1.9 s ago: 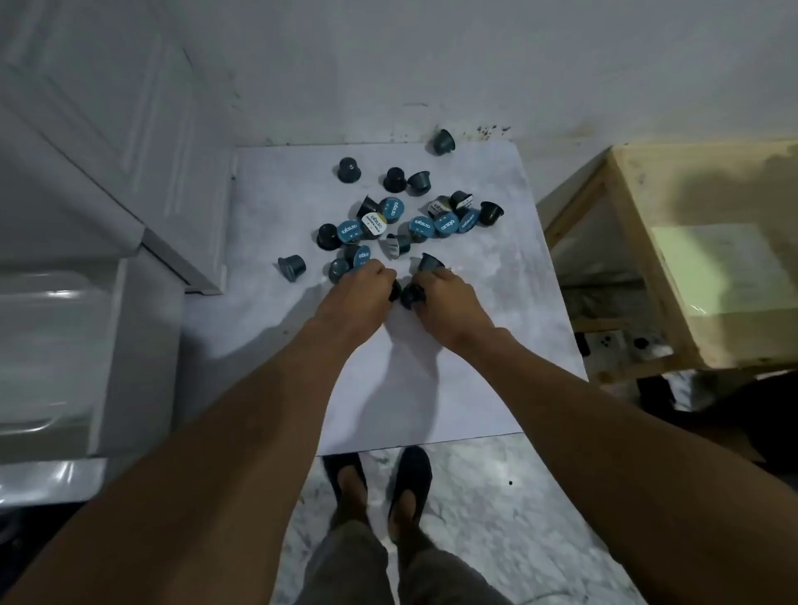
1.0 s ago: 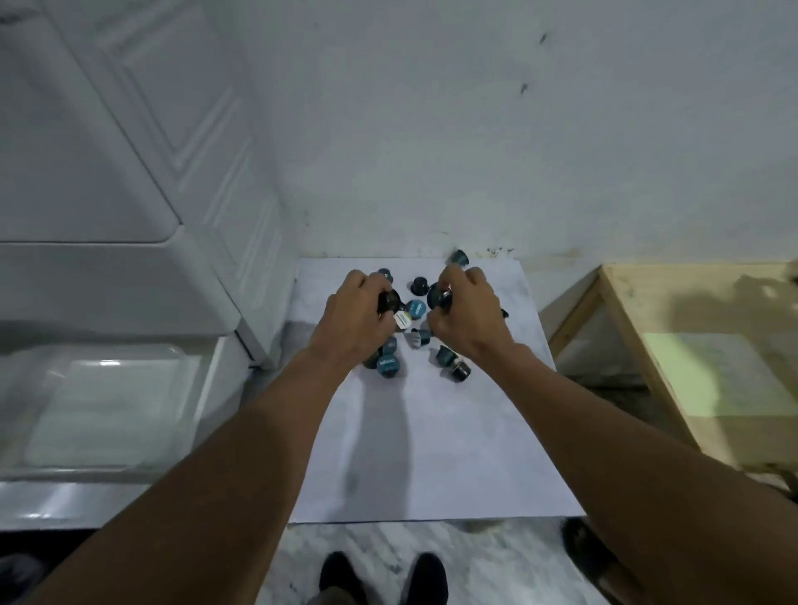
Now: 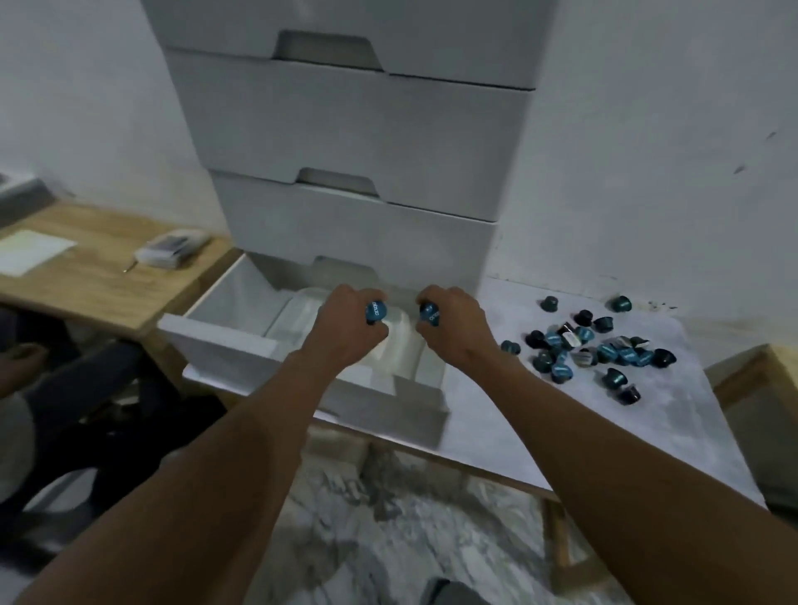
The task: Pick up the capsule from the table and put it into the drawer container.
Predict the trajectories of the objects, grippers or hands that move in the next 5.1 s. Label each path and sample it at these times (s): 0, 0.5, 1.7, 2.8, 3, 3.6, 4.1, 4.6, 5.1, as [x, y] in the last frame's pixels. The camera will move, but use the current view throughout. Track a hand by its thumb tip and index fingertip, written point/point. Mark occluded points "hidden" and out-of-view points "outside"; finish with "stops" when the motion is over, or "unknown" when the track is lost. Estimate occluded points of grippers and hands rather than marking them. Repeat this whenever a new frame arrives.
blue-lidded coffee capsule: [375, 312] [322, 325] [305, 306] [289, 349] [289, 351] [282, 351] stops
blue-lidded coffee capsule: [429, 312] [349, 322] [335, 323] [311, 359] [308, 357] [302, 357] stops
left hand: [381, 326]/[382, 295] [303, 313]/[310, 315] [306, 318]/[310, 310] [281, 357]/[295, 344] [281, 353]/[294, 344] [281, 348]/[292, 339] [278, 344]/[291, 338] [304, 304]/[315, 297] [434, 322]/[447, 289]
right hand: [418, 322]/[419, 304] [344, 331]/[343, 318] [320, 332]/[333, 319] [324, 360]/[318, 355] [319, 358]/[315, 353] [312, 357]/[308, 352] [305, 355]/[306, 352] [331, 325]/[342, 322] [464, 337]/[497, 321]

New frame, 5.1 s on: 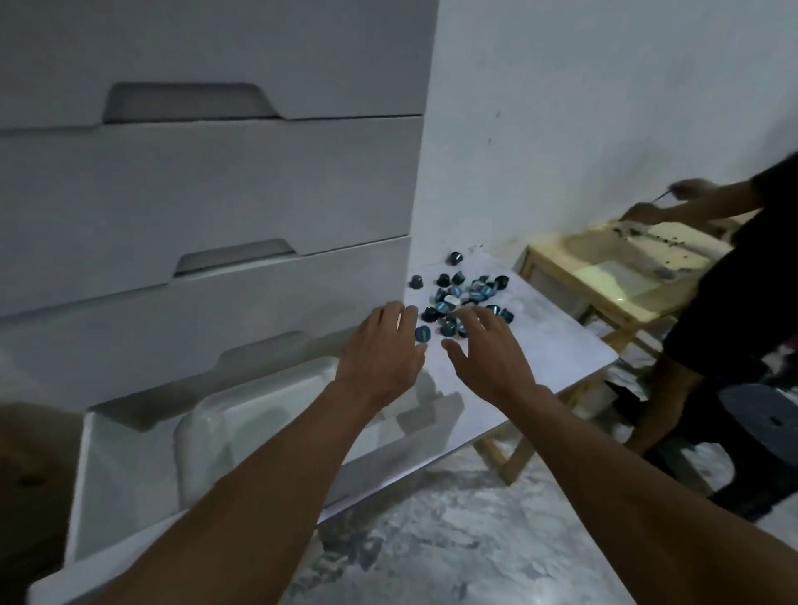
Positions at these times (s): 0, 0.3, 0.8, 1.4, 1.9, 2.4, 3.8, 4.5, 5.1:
blue-lidded coffee capsule: [423, 333] hidden hidden hidden hidden [454, 294] [268, 419] [279, 429] [282, 457]
blue-lidded coffee capsule: [464, 328] [464, 328] [464, 328] [462, 324] [466, 322] [479, 297] [326, 395] [316, 423] [315, 448]
left hand: [425, 342]/[413, 309] [511, 328]/[496, 305] [469, 323]/[453, 314] [435, 331]/[424, 324] [427, 320]/[424, 320] [456, 300]/[451, 288] [284, 422]/[270, 392] [278, 431]/[281, 419] [284, 460]/[281, 445]
right hand: [446, 341]/[457, 312] [539, 334]/[545, 310] [492, 325]/[490, 309] [462, 325]/[463, 320] [467, 320]/[464, 317] [478, 301]/[473, 287] [320, 407]/[307, 382] [314, 425]/[306, 417] [326, 441]/[314, 442]

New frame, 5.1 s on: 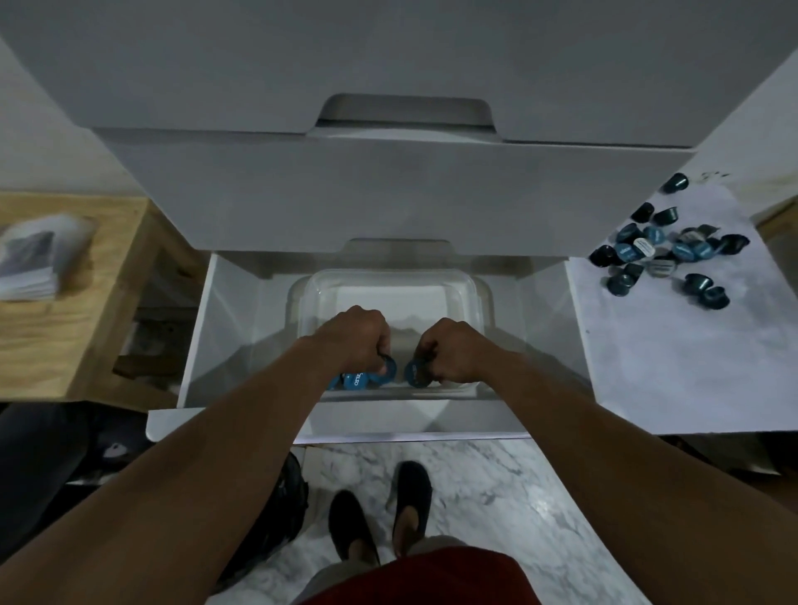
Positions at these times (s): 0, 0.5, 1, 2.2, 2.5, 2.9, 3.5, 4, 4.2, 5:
white-lidded coffee capsule: [697, 284] [697, 284] [697, 284] [697, 284] [697, 284] [697, 284] [704, 277] [739, 268] [770, 286] [656, 453]
blue-lidded coffee capsule: [713, 297] [713, 297] [713, 297] [713, 297] [713, 297] [713, 297] [731, 290] [767, 278] outside [725, 411]
left hand: [383, 372]/[385, 355] [383, 376]/[384, 360] [384, 333]/[379, 314] [774, 355]/[770, 316] outside [744, 279]/[730, 259] [705, 276]/[711, 263] [745, 275]/[748, 250] [772, 290]/[779, 260] [660, 454]/[640, 400]
right hand: [431, 371]/[418, 364] [419, 370]/[409, 363] [416, 343]/[419, 330] outside outside [769, 299]/[768, 280] [733, 283]/[725, 282] [764, 286]/[762, 261] [797, 301]/[796, 264] [707, 429]/[698, 382]

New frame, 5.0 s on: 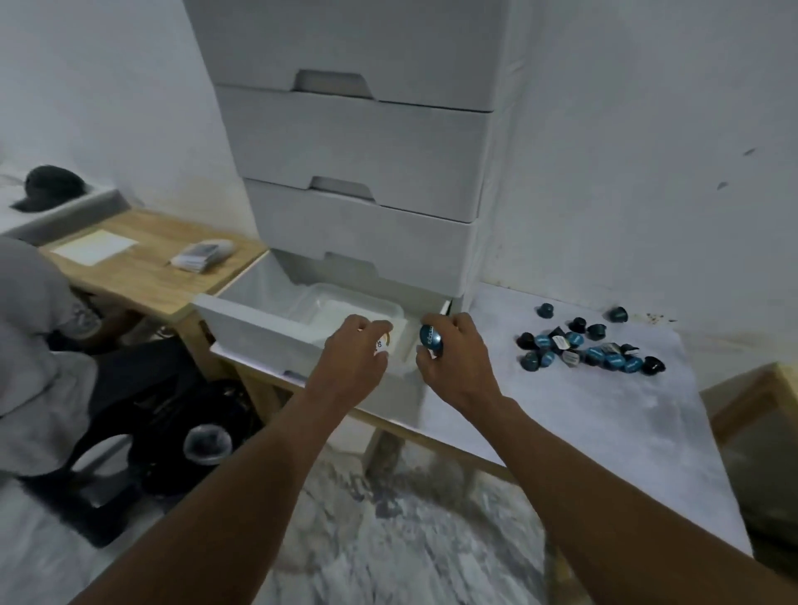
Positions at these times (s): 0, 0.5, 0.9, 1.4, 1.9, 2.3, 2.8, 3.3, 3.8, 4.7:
white-lidded coffee capsule: [382, 342] [327, 308] [343, 293] [356, 319] [360, 340] [356, 344] [351, 354] stops
blue-lidded coffee capsule: [430, 338] [372, 312] [375, 305] [375, 330] [373, 347] [372, 350] [368, 357] stops
left hand: [386, 347]/[387, 318] [329, 315]/[334, 288] [347, 297]/[348, 280] [356, 324]/[361, 316] [357, 343]/[364, 335] [354, 341]/[364, 337] [350, 353]/[360, 346] [359, 313]/[364, 299] [365, 297]/[367, 280] [565, 351]/[561, 333]
right hand: [421, 348]/[423, 321] [362, 319]/[367, 297] [366, 313]/[372, 296] [364, 331]/[375, 322] [367, 341]/[375, 339] [374, 341]/[374, 340] [369, 345]/[368, 341] [375, 312]/[387, 303] [393, 309]/[413, 299] [600, 366]/[617, 351]

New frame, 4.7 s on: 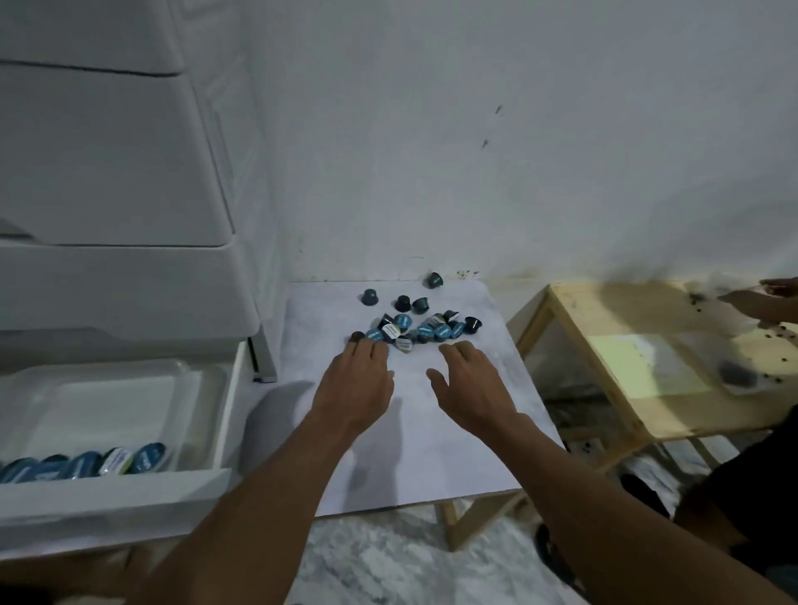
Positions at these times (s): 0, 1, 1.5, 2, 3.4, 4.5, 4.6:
blue-lidded coffee capsule: hidden [368, 353] [357, 350] [350, 351] [354, 349] outside outside
blue-lidded coffee capsule: hidden [381, 350] [374, 351] [379, 358] [390, 352] [79, 418] [42, 425]
left hand: [392, 364]/[384, 342] [366, 354]/[368, 345] [354, 354]/[362, 336] [352, 356]/[346, 348] [354, 356]/[356, 337] outside outside
right hand: [430, 367]/[441, 341] [390, 345]/[376, 339] [382, 351]/[367, 337] [372, 353]/[375, 354] [390, 356]/[382, 337] [55, 450]/[64, 399] [22, 454]/[25, 405]

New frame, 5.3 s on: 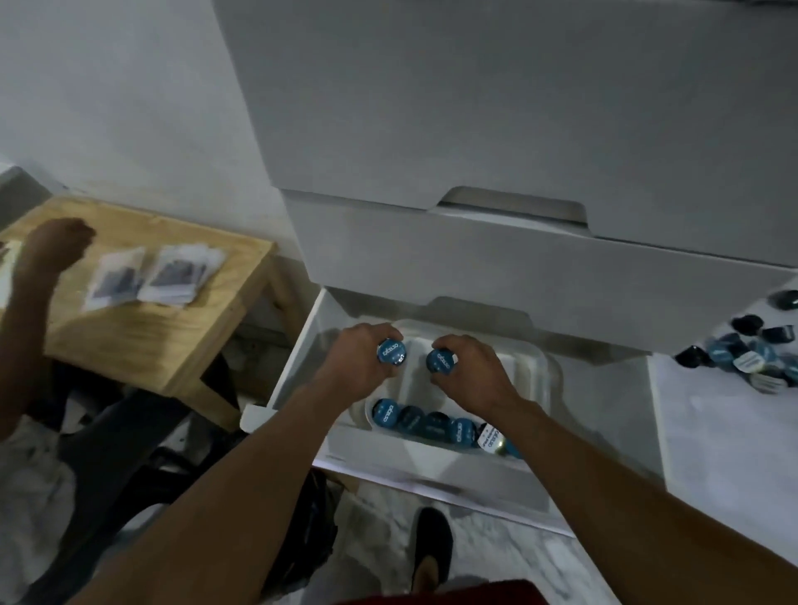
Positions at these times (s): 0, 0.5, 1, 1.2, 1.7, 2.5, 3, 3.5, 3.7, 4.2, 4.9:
blue-lidded coffee capsule: [391, 352] [395, 372] [392, 377] [392, 378] [390, 384] [400, 395] [400, 395] [400, 395] [400, 395] hidden hidden
blue-lidded coffee capsule: [440, 361] [432, 378] [424, 381] [423, 383] [416, 389] [415, 393] [415, 393] [415, 393] [415, 393] [415, 393] hidden
white-lidded coffee capsule: [768, 383] [768, 383] [768, 383] [768, 383] [768, 383] [768, 383] [768, 383] [768, 383] [768, 383] [768, 383] [759, 365]
left hand: [401, 371]/[400, 344] [397, 387]/[408, 358] [394, 388]/[404, 360] [393, 389]/[404, 365] [388, 391]/[397, 376] [391, 374]/[405, 345] [479, 376]/[481, 363] outside outside [739, 408]/[737, 390] [685, 351]/[689, 345]
right hand: [432, 377]/[434, 345] [422, 385]/[429, 360] [418, 385]/[421, 361] [423, 389]/[424, 364] [418, 391]/[419, 375] [424, 386]/[425, 368] [551, 379]/[551, 384] outside outside outside [774, 362]/[762, 348]

